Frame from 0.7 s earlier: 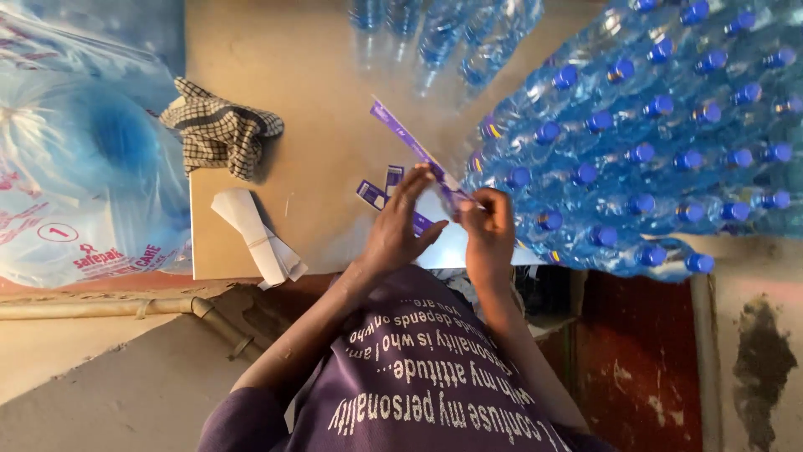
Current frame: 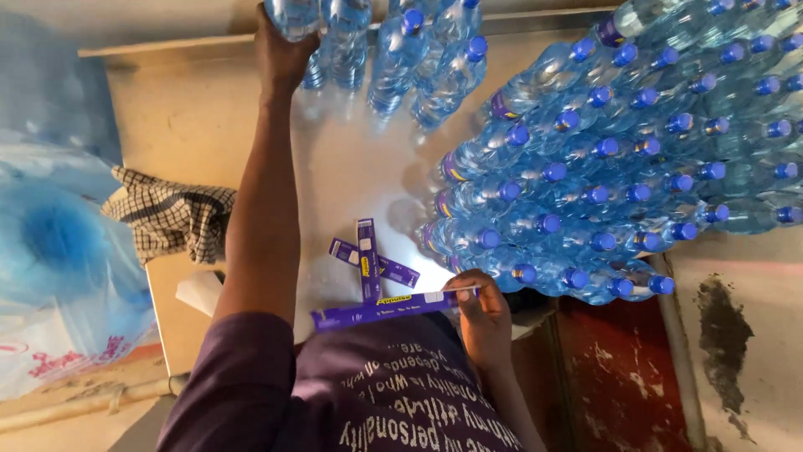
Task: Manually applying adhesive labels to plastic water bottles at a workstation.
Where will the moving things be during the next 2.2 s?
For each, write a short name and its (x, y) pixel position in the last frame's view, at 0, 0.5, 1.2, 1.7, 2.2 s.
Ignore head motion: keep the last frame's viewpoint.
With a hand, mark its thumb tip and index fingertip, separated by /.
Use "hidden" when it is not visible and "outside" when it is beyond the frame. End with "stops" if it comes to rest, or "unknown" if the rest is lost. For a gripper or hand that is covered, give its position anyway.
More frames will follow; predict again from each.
purple adhesive label strip: (394, 305) (338, 236) (320, 258) stops
clear plastic water bottle with blue cap: (297, 25) (318, 211) stops
left hand: (320, 37)/(284, 7) (328, 202)/(302, 199) (306, 251)/(309, 261) stops
right hand: (460, 289)/(453, 289) (379, 221)/(382, 221) (363, 236)/(363, 246) (363, 235)/(362, 244) (357, 239)/(355, 245)

